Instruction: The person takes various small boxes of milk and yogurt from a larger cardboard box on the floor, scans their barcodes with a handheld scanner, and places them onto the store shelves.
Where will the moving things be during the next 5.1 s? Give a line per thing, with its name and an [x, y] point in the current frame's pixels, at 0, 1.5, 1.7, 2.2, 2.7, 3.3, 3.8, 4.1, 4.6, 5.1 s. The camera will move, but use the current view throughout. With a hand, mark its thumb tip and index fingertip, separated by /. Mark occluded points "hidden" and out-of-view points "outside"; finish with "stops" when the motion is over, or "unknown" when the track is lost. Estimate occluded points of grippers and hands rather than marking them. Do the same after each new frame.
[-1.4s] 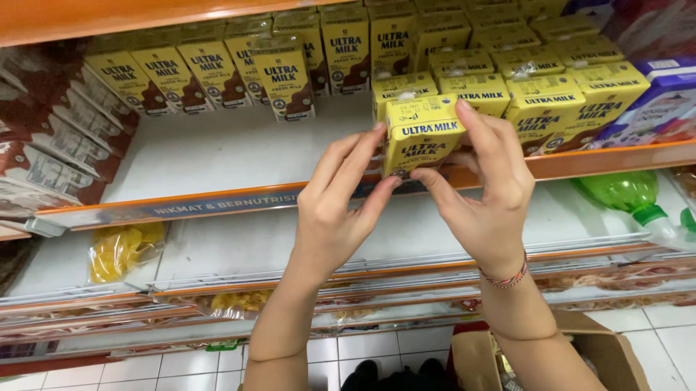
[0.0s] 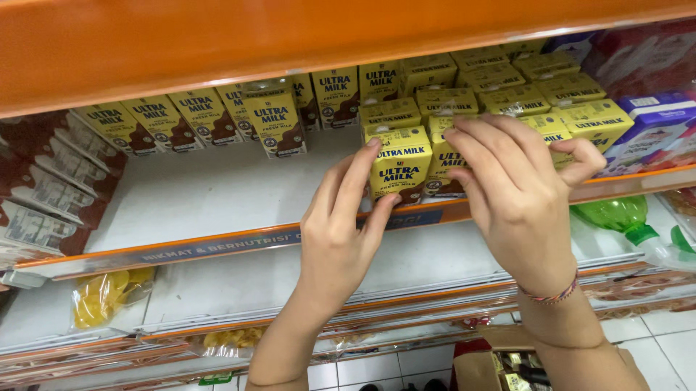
yellow Ultra Milk carton: hidden hidden outside outside outside outside outside outside [673, 341] [473, 294]
left hand: [394, 194]/[374, 143] outside/[680, 382] outside outside outside outside outside outside [654, 372]/[649, 308] [458, 328]/[456, 291]
right hand: [453, 168]/[455, 136] outside outside outside outside outside outside outside [685, 369]/[695, 314] [477, 313]/[498, 260]

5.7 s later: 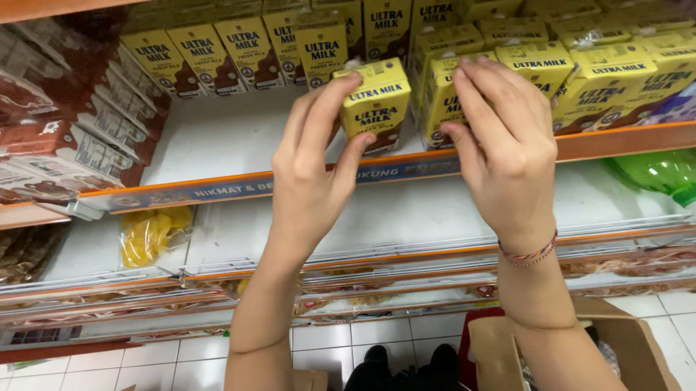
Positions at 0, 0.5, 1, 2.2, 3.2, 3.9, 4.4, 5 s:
yellow Ultra Milk carton: [446, 100] [447, 108] [456, 111] [438, 101] hidden hidden hidden hidden
yellow Ultra Milk carton: [375, 106] [394, 104] [403, 106] [380, 103] hidden hidden hidden hidden
left hand: [369, 133]/[354, 84] [387, 128]/[372, 74] [395, 129]/[382, 74] [571, 267]/[596, 239] outside outside/[581, 389] outside/[655, 390] [564, 332]/[547, 320]
right hand: [448, 123]/[458, 71] [465, 107]/[458, 80] [465, 98]/[458, 70] [632, 224]/[673, 217] outside outside outside outside

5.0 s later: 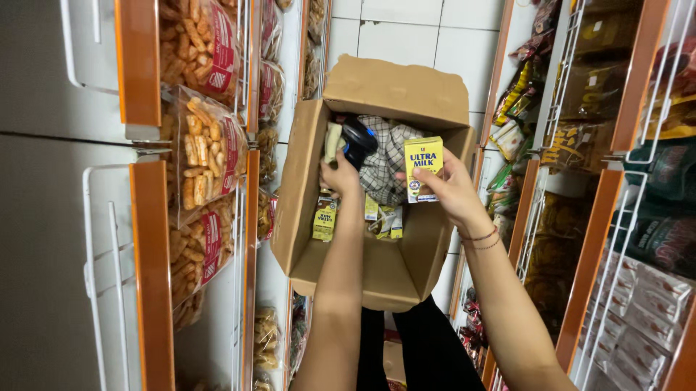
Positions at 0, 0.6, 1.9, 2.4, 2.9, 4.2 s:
yellow Ultra Milk carton: [424, 168] [444, 201] hidden hidden outside [522, 191]
black handheld barcode scanner: [357, 141] [342, 134] stops
pale green cloth: [332, 144] [420, 267] hidden hidden hidden [346, 172]
left hand: [341, 151]/[326, 158] [444, 268]/[428, 219] unknown
right hand: [416, 170]/[413, 149] [444, 240]/[420, 184] unknown

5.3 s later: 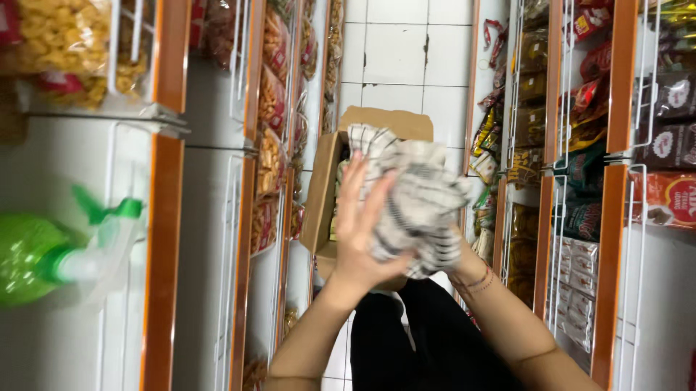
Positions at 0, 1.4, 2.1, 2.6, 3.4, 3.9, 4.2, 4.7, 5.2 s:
yellow Ultra Milk carton: hidden [398, 219] [436, 160] [402, 162] outside outside hidden hidden hidden
black and white checkered cloth: [411, 201] [353, 183] [365, 158] [362, 168] stops
left hand: [423, 249]/[398, 194] [365, 203]/[360, 178] [377, 171]/[345, 161] [402, 208]/[379, 166] outside outside unknown
right hand: [422, 208]/[399, 180] [363, 229]/[418, 199] [410, 172]/[455, 146] [401, 164]/[428, 129] outside outside unknown

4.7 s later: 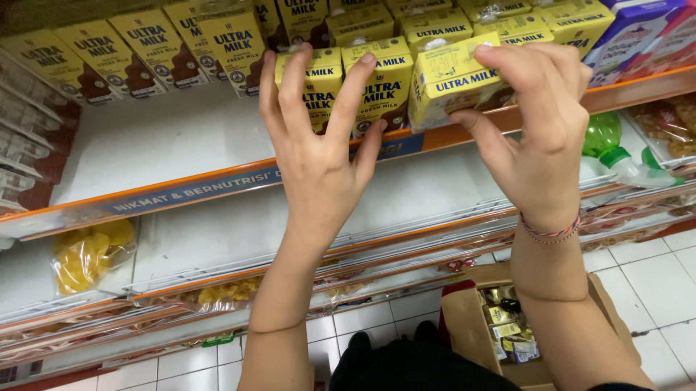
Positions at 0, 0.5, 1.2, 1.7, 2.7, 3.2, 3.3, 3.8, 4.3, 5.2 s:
yellow Ultra Milk carton: [459, 83] [452, 69] [438, 70] [435, 81] hidden hidden hidden hidden hidden hidden
yellow Ultra Milk carton: hidden hidden hidden hidden hidden hidden hidden [488, 323] [505, 334] [561, 348]
black and white checkered cloth: [558, 306] [558, 306] [558, 306] [558, 306] [558, 306] [558, 306] [558, 306] [558, 306] [558, 306] [590, 307]
left hand: [374, 122]/[368, 68] [368, 124]/[363, 72] [363, 119]/[354, 69] [318, 117]/[303, 64] [613, 260]/[639, 254] [570, 325]/[579, 325] [534, 324]/[532, 322] [494, 328]/[481, 316] [507, 345]/[496, 334] [545, 314]/[541, 299]
right hand: [464, 114]/[491, 66] [461, 110]/[485, 44] [461, 117]/[466, 53] [449, 117]/[444, 71] [686, 247]/outside [655, 353]/[673, 346] [632, 353]/[646, 347] [559, 345]/[566, 339] [520, 330]/[509, 333] [574, 360]/[569, 353]

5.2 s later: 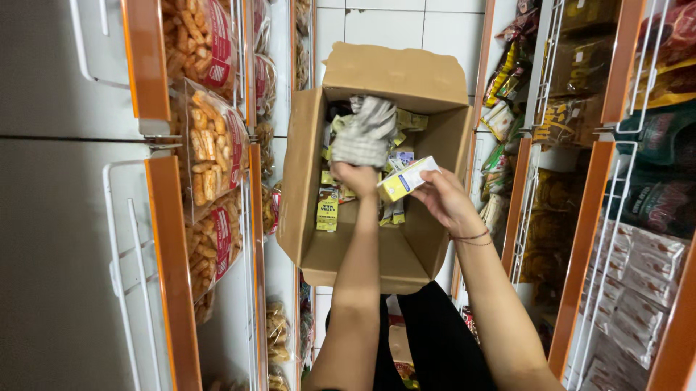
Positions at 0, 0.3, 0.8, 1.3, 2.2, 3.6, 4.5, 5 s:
yellow Ultra Milk carton: [408, 179] [411, 160] [440, 157] [477, 146] [481, 154] hidden hidden hidden
black handheld barcode scanner: [338, 111] [338, 111] [357, 123] [476, 303] [358, 140] hidden hidden hidden
black and white checkered cloth: [364, 133] [410, 127] stops
left hand: [364, 150]/[345, 144] [391, 153]/[382, 136] [371, 149]/[346, 135] [441, 273]/[423, 244] [369, 170]/[339, 142] unknown
right hand: [425, 175]/[417, 170] [433, 165]/[419, 160] [453, 164]/[418, 144] [492, 156]/[465, 82] [494, 162]/[477, 102] unknown

